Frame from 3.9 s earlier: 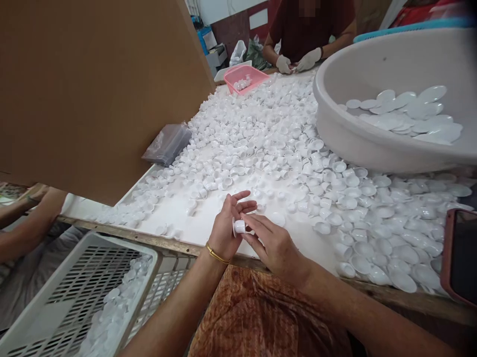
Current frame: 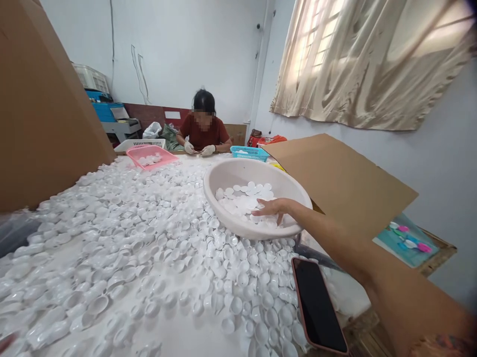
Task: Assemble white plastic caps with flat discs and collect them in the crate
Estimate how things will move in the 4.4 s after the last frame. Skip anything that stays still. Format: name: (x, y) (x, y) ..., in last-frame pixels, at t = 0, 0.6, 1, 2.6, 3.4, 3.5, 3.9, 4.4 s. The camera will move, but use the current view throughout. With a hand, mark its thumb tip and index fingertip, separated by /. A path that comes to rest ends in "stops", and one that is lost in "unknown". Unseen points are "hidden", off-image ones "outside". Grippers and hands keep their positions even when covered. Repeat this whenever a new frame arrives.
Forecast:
large white plastic basin: (255, 198) (261, 197) (255, 200) (102, 211) (174, 187) (174, 186) (179, 183) (183, 191)
right hand: (253, 213)/(260, 199) (238, 222)/(241, 207) unknown

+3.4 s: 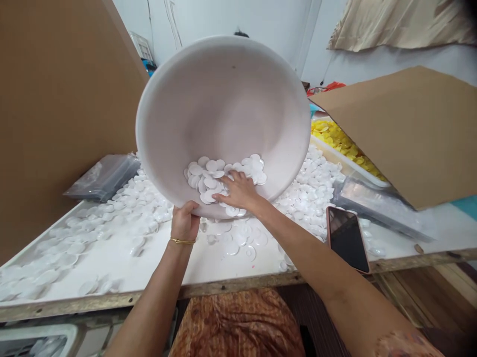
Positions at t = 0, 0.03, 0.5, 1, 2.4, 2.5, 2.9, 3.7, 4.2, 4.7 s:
large white plastic basin: (223, 127) (223, 126) (226, 124) (229, 131) (269, 143) stops
left hand: (198, 204)/(189, 190) (198, 204)/(190, 190) (198, 203)/(189, 190) (211, 174)/(204, 168) (192, 250)/(199, 242) (191, 248)/(197, 242) (191, 244)/(196, 242) (199, 260)/(205, 254) (203, 245)/(207, 241) (190, 242)/(183, 247)
right hand: (215, 196)/(220, 178) (214, 197)/(220, 180) (231, 222)/(232, 211) (245, 238)/(242, 232) (220, 239)/(220, 239) (215, 234)/(215, 237) (200, 244)/(195, 241) (214, 259)/(199, 248) (215, 268)/(205, 256) (211, 258)/(204, 251)

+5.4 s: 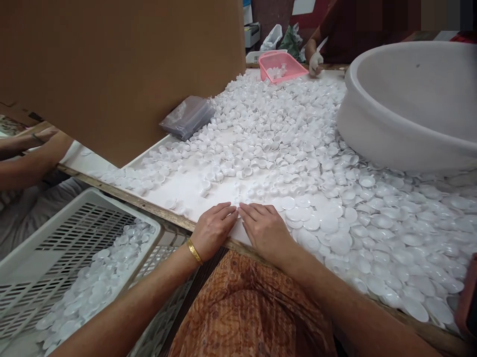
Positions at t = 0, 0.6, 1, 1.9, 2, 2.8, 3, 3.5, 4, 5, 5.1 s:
white plastic cap with disc: hidden hidden hidden hidden hidden hidden hidden (237, 198) (238, 201) (253, 236) (253, 236)
left hand: (235, 221)/(240, 216) (232, 220)/(239, 213) (258, 224)/(262, 220) (244, 212)/(250, 205) (245, 214)/(250, 206) (252, 230)/(258, 221) (255, 221)/(259, 216) (225, 205)/(232, 199) (232, 212)/(239, 204) (264, 202)/(268, 201) (256, 197)/(261, 195)
right hand: (246, 223)/(239, 210) (242, 226)/(235, 210) (286, 209)/(284, 199) (256, 214)/(246, 199) (257, 213)/(246, 199) (283, 211)/(277, 196) (279, 209)/(282, 200) (240, 207)/(237, 194) (237, 203)/(237, 199) (298, 200)/(295, 202) (283, 195)/(278, 193)

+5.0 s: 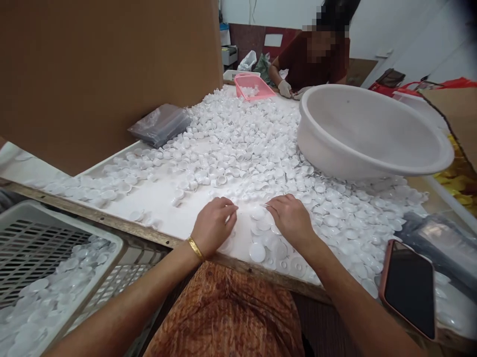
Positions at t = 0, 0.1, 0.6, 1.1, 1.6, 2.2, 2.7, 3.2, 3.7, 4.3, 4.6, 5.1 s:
white plastic cap with disc: hidden hidden hidden hidden (240, 204) (240, 209) (245, 221) stops
left hand: (235, 210)/(240, 209) (229, 205)/(234, 203) (223, 205)/(230, 201) (243, 209)/(240, 209) (239, 205)/(242, 201) (239, 214)/(239, 215) (236, 224)/(241, 219) (244, 203)/(247, 201) (239, 201)/(241, 200) (237, 207)/(239, 206) (239, 213)/(240, 207) (239, 216)/(241, 212)
right hand: (266, 207)/(265, 209) (253, 202)/(250, 201) (240, 206)/(234, 198) (254, 204)/(246, 196) (246, 216)/(238, 204) (251, 223)/(241, 208) (260, 218)/(251, 204) (277, 199)/(278, 205) (246, 202)/(245, 198) (240, 201)/(241, 199) (240, 201)/(241, 199) (253, 200)/(251, 198)

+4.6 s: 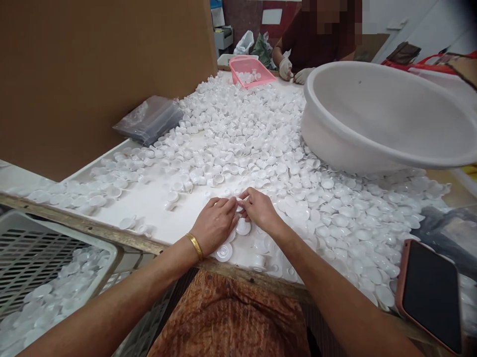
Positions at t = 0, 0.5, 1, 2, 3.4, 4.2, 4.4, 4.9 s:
left hand: (238, 216)/(239, 209) (237, 221)/(240, 215) (233, 214)/(237, 211) (250, 200)/(253, 197) (246, 201)/(255, 197) (256, 198)/(257, 202) (251, 195)/(255, 198) (245, 195)/(254, 197)
right hand: (239, 202)/(240, 200) (253, 201)/(250, 199) (261, 209)/(264, 199) (253, 198)/(251, 188) (257, 200)/(252, 188) (255, 195)/(252, 175) (251, 196)/(248, 185) (250, 196)/(247, 189)

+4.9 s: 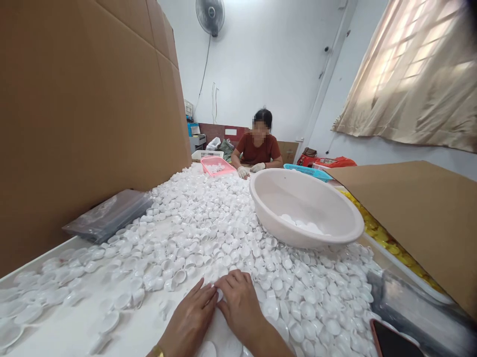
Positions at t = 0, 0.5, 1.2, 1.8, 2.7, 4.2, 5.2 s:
left hand: (212, 301)/(223, 301) (213, 311)/(227, 296) (210, 304)/(212, 302) (206, 297)/(210, 296) (215, 299)/(219, 293) (212, 307)/(216, 306) (217, 292)/(218, 297)
right hand: (219, 299)/(214, 290) (222, 299)/(214, 286) (219, 304)/(216, 278) (215, 305)/(215, 280) (224, 300)/(219, 295) (238, 289)/(234, 284) (228, 296)/(230, 299)

